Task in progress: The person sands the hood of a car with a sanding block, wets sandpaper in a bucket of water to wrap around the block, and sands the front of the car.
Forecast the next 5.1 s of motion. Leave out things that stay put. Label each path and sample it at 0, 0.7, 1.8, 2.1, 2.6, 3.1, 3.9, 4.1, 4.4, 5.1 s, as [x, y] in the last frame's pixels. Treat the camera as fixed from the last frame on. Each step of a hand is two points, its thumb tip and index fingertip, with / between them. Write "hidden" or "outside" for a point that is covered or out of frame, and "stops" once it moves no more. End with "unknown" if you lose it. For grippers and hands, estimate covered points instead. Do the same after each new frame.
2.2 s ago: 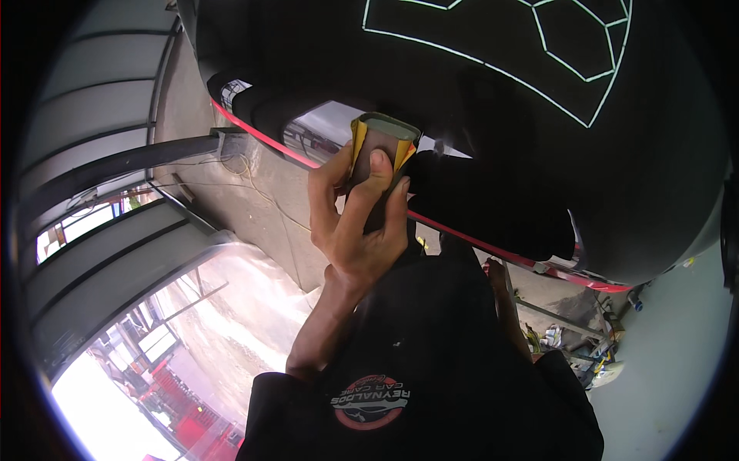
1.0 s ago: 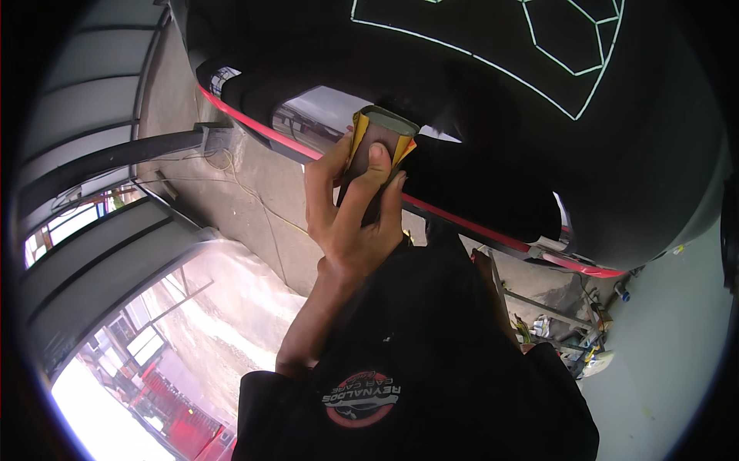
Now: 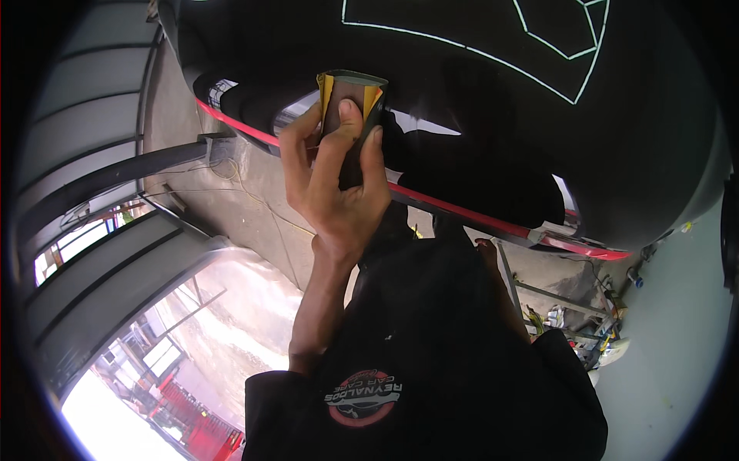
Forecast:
sanding block wrapped in sandpaper: [350, 119] [361, 130] [357, 121] [357, 130] [381, 145] [373, 125] [365, 112] [361, 110] [358, 110] [368, 130]
left hand: [371, 135]/[359, 117] [374, 139]/[364, 124] [373, 133]/[362, 116] [376, 147]/[363, 126] [393, 156]/[388, 141] [391, 142]/[383, 130] [386, 135]/[378, 122] [384, 125]/[376, 111] [381, 128]/[371, 115] [380, 130]/[375, 118]
right hand: [478, 242]/[474, 238] [476, 240]/[472, 237] [480, 243]/[475, 239] [480, 235]/[475, 231] [476, 240]/[471, 237] [475, 234]/[470, 232] [473, 233]/[467, 228] stops

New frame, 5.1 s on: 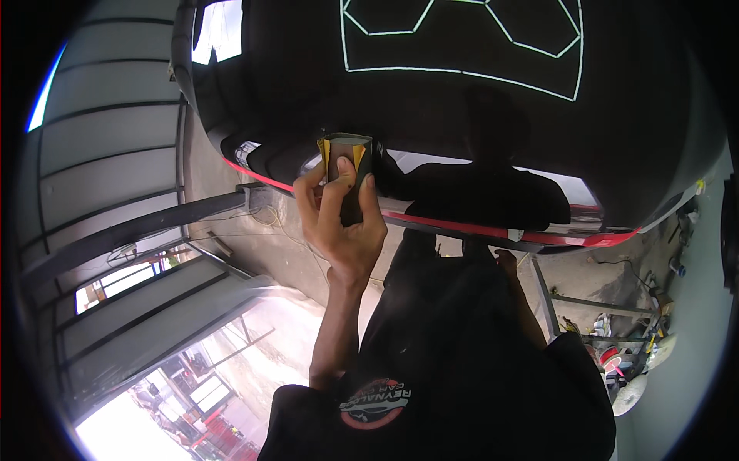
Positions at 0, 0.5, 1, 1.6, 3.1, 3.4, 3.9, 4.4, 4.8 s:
sanding block wrapped in sandpaper: [346, 169] [344, 169] [337, 167] [357, 169] [347, 151] [345, 146] [289, 161] [363, 250] [351, 263]
left hand: [358, 167]/[349, 159] [357, 173]/[347, 165] [358, 171]/[345, 162] [364, 170]/[351, 160] [366, 161]/[354, 150] [369, 161]/[357, 148] [307, 163]/[284, 157] [367, 261]/[365, 248] [355, 273]/[353, 261]
right hand: [497, 250]/[492, 246] [497, 251]/[492, 247] [501, 249]/[496, 245] [503, 254]/[499, 249] [500, 258]/[503, 253] [500, 256]/[504, 255] [510, 251]/[514, 260] [468, 247]/[484, 261] [426, 101]/[474, 133]

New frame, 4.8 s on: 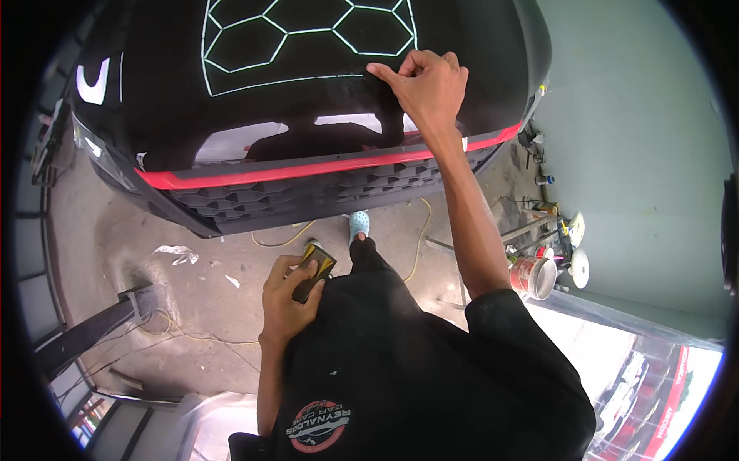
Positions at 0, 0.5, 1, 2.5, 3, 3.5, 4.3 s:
sanding block wrapped in sandpaper: [313, 270] [311, 275] [323, 278] [515, 212] [532, 180] [551, 152] [560, 112]
left hand: [321, 281]/[316, 264] [316, 284]/[312, 266] [326, 290]/[324, 273] [515, 223]/[517, 214] [534, 190]/[533, 180] [553, 160]/[553, 151] [563, 119]/[561, 112]
right hand: [370, 69]/[411, 83] [360, 82]/[406, 93] [390, 237]/[410, 242] [460, 276]/[455, 282] [477, 239]/[474, 246] [506, 189]/[503, 192] [508, 162]/[504, 161]

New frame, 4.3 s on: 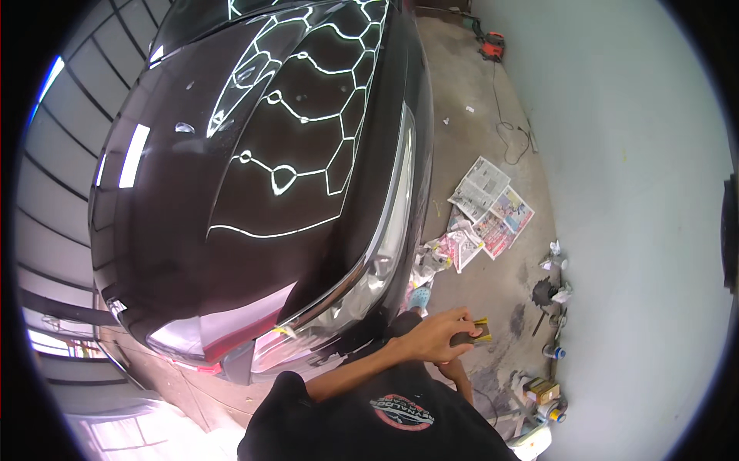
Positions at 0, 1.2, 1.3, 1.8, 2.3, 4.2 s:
sanding block wrapped in sandpaper: [471, 333] [327, 131] [323, 129] [316, 138] [318, 138] [315, 147]
left hand: [468, 347]/[475, 331] [339, 137]/[323, 122] [335, 136]/[321, 121] [323, 154]/[316, 128] [323, 152]/[316, 129] [319, 158]/[308, 137]
right hand: [433, 357]/[437, 352] [469, 223]/[469, 226] [469, 225]/[469, 228] [470, 233]/[474, 241] [469, 249]/[472, 257] [464, 250]/[467, 257]

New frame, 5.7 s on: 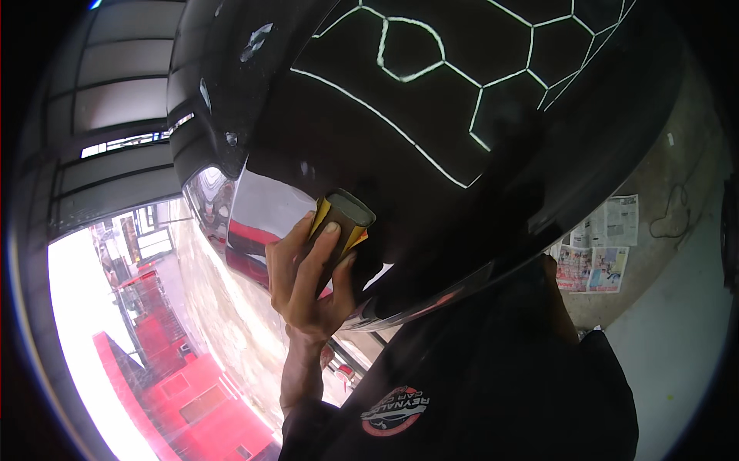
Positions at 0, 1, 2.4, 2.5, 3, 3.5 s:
sanding block wrapped in sandpaper: [336, 230] [340, 223] [336, 221] [338, 218] [340, 212] [335, 222]
left hand: [333, 249]/[324, 222] [338, 248]/[329, 221] [342, 240]/[334, 210] [344, 238]/[335, 209] [344, 236]/[334, 206] [340, 242]/[330, 209]

